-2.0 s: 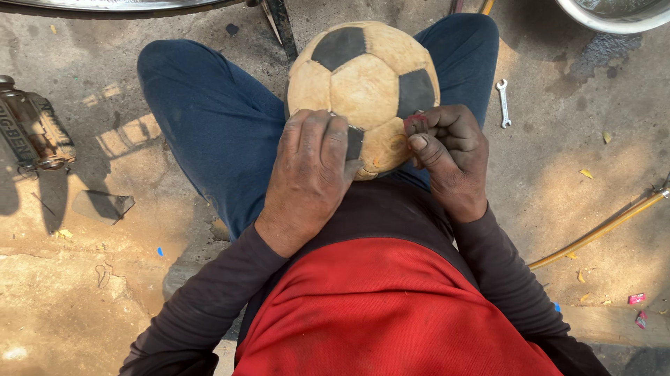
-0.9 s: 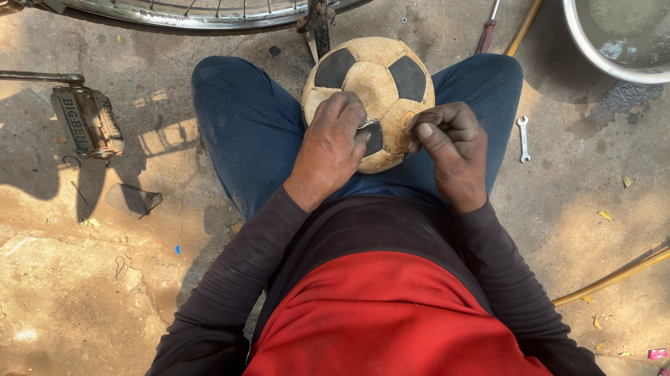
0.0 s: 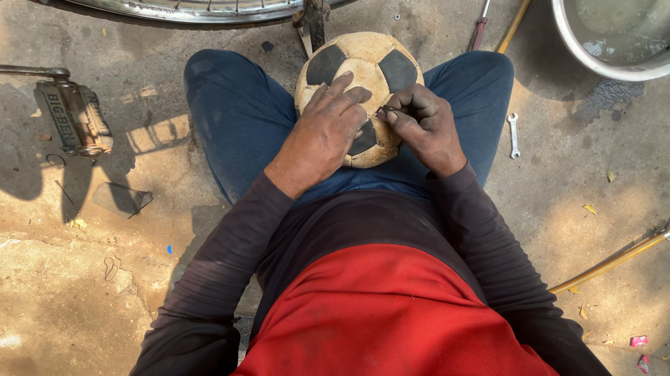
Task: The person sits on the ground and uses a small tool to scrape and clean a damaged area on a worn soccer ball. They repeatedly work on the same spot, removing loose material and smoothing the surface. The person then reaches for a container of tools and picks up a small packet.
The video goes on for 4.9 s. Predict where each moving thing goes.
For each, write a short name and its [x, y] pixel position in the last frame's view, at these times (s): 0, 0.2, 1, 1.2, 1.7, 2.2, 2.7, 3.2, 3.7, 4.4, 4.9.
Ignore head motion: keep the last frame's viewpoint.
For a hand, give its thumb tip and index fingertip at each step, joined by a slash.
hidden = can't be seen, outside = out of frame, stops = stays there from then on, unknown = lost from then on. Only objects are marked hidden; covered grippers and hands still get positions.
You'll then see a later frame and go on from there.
worn soccer ball: [359, 99] [359, 101] [356, 97] [355, 92] [353, 91] [358, 93] [352, 92] [342, 95] [333, 100] stops
small razor blade: [383, 112] [374, 116] [377, 119] [383, 106] [375, 101] [373, 106] [370, 95] [348, 99] [348, 105] [354, 99] [356, 94]
left hand: [356, 132]/[358, 123] [354, 134]/[353, 126] [355, 127]/[350, 121] [357, 128]/[351, 110] [353, 132]/[344, 104] [361, 122]/[354, 104] [352, 115]/[347, 93] [342, 107]/[340, 82] [338, 110]/[336, 95] [346, 111]/[335, 92] [344, 114]/[337, 100]
right hand: [392, 116]/[390, 112] [382, 123]/[384, 118] [383, 124]/[388, 125] [389, 113]/[393, 111] [379, 108]/[382, 102] [381, 112]/[381, 104] [378, 99]/[376, 90] [355, 103]/[355, 95] [362, 106]/[357, 105] [361, 100]/[363, 100] [363, 95]/[363, 91]

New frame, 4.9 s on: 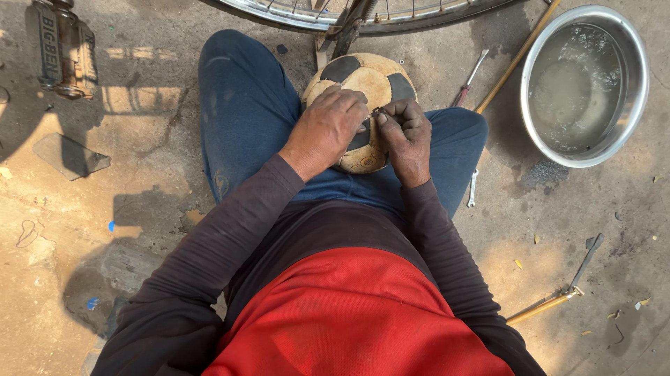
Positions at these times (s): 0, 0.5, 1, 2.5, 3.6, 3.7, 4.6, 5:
small razor blade: [377, 113] [373, 118] [371, 127] [386, 112] [380, 126] [379, 124] [375, 121] [371, 120]
right hand: [383, 116]/[384, 113] [379, 122]/[379, 121] [377, 133]/[379, 132] [390, 116]/[392, 114] [387, 129]/[390, 129] [386, 126]/[389, 127] [381, 124]/[381, 121] [375, 122]/[376, 117]

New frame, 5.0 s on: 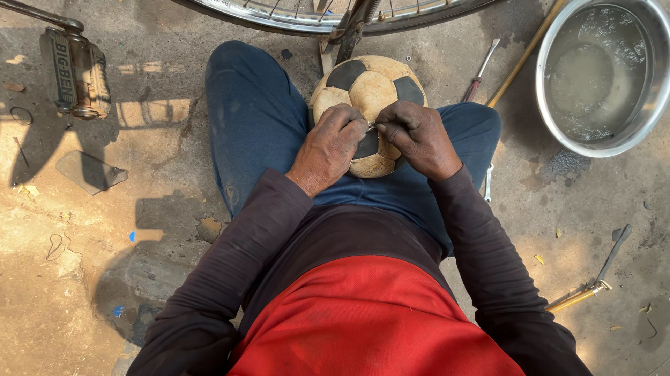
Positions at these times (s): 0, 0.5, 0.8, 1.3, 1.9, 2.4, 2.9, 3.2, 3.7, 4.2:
small razor blade: [376, 125] [382, 128] [384, 125] [375, 131] [381, 133] [415, 100] [423, 116] [416, 123] [404, 125] [413, 114]
left hand: [364, 134]/[369, 125] [365, 134]/[366, 126] [368, 136]/[368, 128] [367, 136]/[369, 125] [365, 138]/[367, 129] [371, 139]/[366, 119] [378, 135]/[372, 120] [377, 135]/[372, 117] [377, 134]/[370, 115] [373, 129]/[372, 115]
right hand: [380, 127]/[380, 122] [391, 133]/[391, 132] [388, 129]/[391, 129] [384, 132]/[383, 130] [388, 135]/[389, 136] [414, 99]/[412, 102] [432, 113]/[433, 115] [421, 124]/[428, 121] [415, 125]/[416, 117] [417, 113]/[422, 108]

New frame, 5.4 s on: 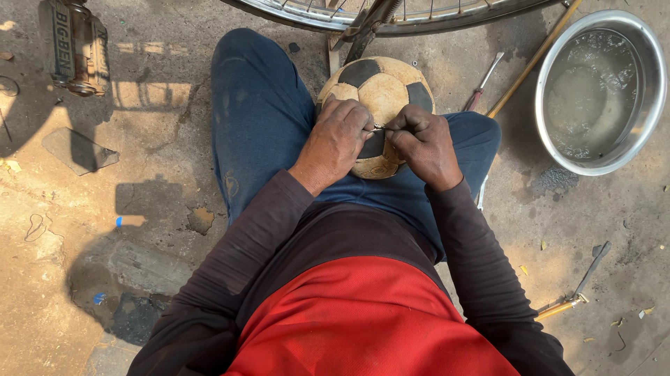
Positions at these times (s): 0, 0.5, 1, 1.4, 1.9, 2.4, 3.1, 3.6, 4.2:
small razor blade: [384, 128] [388, 132] [387, 133] [385, 141] [385, 137] [383, 143] [392, 138] [381, 144] [379, 152]
left hand: [373, 133]/[371, 122] [377, 138]/[372, 127] [377, 137]/[373, 128] [376, 139]/[373, 130] [375, 140]/[372, 127] [373, 144]/[369, 132] [375, 155]/[373, 130] [364, 144]/[368, 134] [366, 147]/[366, 134]
right hand: [392, 133]/[393, 134] [394, 134]/[393, 133] [395, 134]/[395, 134] [392, 140]/[392, 141] [393, 138]/[392, 136] [392, 148]/[389, 146] [398, 142]/[400, 139] [389, 148]/[390, 146] [387, 156]/[386, 154]

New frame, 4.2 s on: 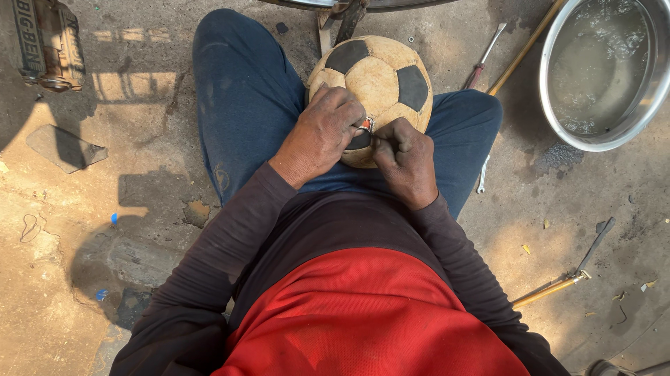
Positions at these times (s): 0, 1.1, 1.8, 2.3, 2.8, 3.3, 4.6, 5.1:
small razor blade: [374, 137] [371, 141] [369, 133] [370, 143] [384, 131] [384, 123] [368, 141] [368, 130]
right hand: [382, 141]/[382, 139] [382, 144]/[378, 143] [378, 139]/[376, 136] [376, 148]/[375, 145] [392, 135]/[394, 132] [391, 126]/[392, 123] [374, 146]/[373, 142] [376, 134]/[377, 134]

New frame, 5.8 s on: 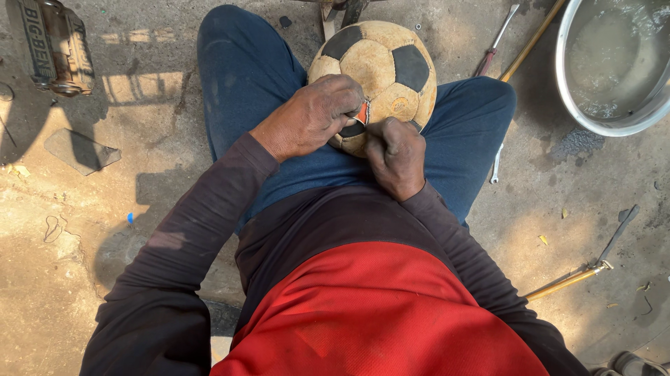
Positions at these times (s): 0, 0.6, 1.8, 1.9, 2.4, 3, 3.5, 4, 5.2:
worn soccer ball: [372, 89] [372, 88] [374, 89] [375, 89] [373, 85] [377, 85] [375, 87] [374, 83] [387, 115]
small razor blade: [367, 128] [371, 133] [387, 104] [388, 104] [384, 105] [386, 105] [377, 104] [368, 101] hidden
left hand: [350, 123]/[356, 108] [348, 122]/[348, 111] [353, 141]/[354, 111] [351, 142]/[354, 116] [344, 143]/[348, 120] [354, 144]/[355, 122] [352, 157]/[351, 112] [347, 139]/[340, 117] [406, 155]/[401, 117]
right hand: [374, 133]/[373, 130] [377, 140]/[377, 137] [393, 107]/[395, 103] [394, 107]/[396, 103] [391, 109]/[392, 104] [393, 106]/[394, 104] [386, 105]/[388, 104] [376, 103]/[378, 101] [462, 83]/[459, 82]

